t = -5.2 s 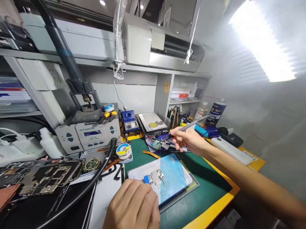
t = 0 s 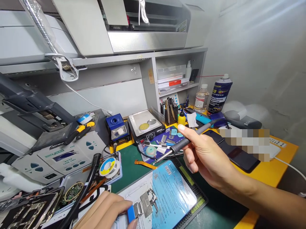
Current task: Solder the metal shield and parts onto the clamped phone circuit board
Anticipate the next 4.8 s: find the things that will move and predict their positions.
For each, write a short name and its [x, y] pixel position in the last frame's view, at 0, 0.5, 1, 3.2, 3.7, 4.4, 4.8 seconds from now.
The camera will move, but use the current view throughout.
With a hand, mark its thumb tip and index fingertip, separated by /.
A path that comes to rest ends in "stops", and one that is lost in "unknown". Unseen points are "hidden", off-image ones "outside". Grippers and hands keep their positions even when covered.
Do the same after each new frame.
soldering iron with dark grey handle: [185, 142] [183, 144] [176, 151] [178, 171] [177, 163] [143, 148] [108, 147]
right hand: [177, 126]/[186, 153] [176, 130]/[184, 152] [169, 145]/[175, 156] [171, 167]/[174, 172] [170, 151]/[170, 163] [138, 168]/[151, 175] [129, 169]/[141, 169]

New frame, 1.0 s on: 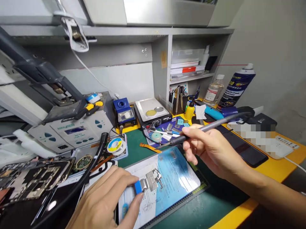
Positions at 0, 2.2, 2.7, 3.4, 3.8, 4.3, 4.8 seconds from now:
soldering iron with dark grey handle: [187, 137] [187, 156] [185, 149] [157, 128] [122, 122] [100, 141] [98, 144]
right hand: [182, 130]/[186, 141] [180, 151]/[182, 156] [179, 138]/[177, 148] [151, 147]/[164, 154] [145, 144]/[154, 147] [177, 131]/[176, 128] [175, 131]/[174, 128]

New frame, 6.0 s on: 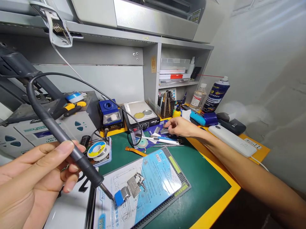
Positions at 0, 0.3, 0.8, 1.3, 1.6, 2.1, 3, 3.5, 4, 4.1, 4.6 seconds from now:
soldering iron with dark grey handle: hidden hidden [94, 139] [110, 136] [117, 138] [123, 142] [126, 147] [128, 148] stops
small flat metal blade: hidden hidden hidden [165, 130] [161, 135] [151, 160] [143, 173] [138, 181] [138, 184] [137, 187] [137, 187]
right hand: [165, 131]/[164, 128] [169, 129]/[168, 128] [169, 129]/[168, 126] [166, 129]/[170, 133] [161, 137]/[161, 142] [151, 163]/[148, 166] [145, 172]/[144, 175] [141, 181]/[138, 183] [142, 182]/[139, 186] [141, 182]/[139, 187] [143, 183]/[140, 190]

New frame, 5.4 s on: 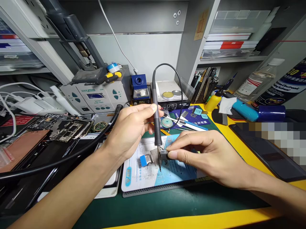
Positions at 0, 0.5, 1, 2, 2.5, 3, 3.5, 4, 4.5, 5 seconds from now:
small flat metal blade: [164, 154] [165, 154] [164, 154] [165, 152] [164, 160] [163, 151] [162, 163] [164, 154] [164, 151] [164, 151]
left hand: [159, 106]/[163, 109] [158, 106]/[163, 110] [160, 106]/[164, 111] [162, 106]/[164, 112] [161, 107]/[164, 113] [163, 106]/[163, 114] [161, 105]/[162, 115] stops
right hand: [168, 156]/[165, 157] [169, 155]/[166, 157] [169, 155]/[166, 157] [170, 153]/[167, 154] [169, 158]/[166, 160] [169, 152]/[166, 152] [169, 159]/[164, 163] [171, 154]/[167, 158] [171, 150]/[168, 153] [169, 151]/[169, 153]

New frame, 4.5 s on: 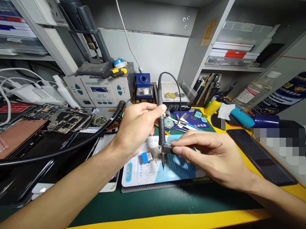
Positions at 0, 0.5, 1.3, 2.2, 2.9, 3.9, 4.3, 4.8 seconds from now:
small flat metal blade: [168, 149] [168, 149] [169, 149] [169, 149] [168, 152] [170, 154] [169, 156] [169, 160]
right hand: [175, 149]/[172, 151] [173, 149]/[172, 151] [175, 150]/[172, 152] [177, 149]/[173, 151] [176, 152]/[171, 153] [178, 154]/[173, 157] [180, 156]/[173, 159] [179, 159]/[173, 162]

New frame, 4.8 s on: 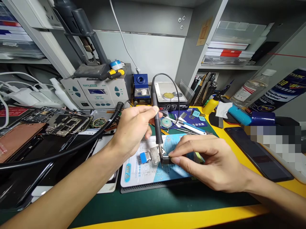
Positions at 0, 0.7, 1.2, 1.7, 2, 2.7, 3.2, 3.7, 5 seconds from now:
left hand: [161, 108]/[162, 114] [160, 107]/[161, 114] [160, 107]/[160, 113] [157, 106]/[157, 113] [157, 106]/[157, 112] [159, 105]/[158, 113] [158, 104]/[157, 113] [159, 107]/[158, 115] [155, 106]/[156, 112]
right hand: [176, 158]/[169, 161] [175, 156]/[171, 160] [181, 159]/[170, 162] [181, 157]/[172, 159] [183, 157]/[173, 159] [182, 157]/[174, 159] [180, 161]/[169, 162] [182, 159]/[170, 160] [181, 156]/[170, 158]

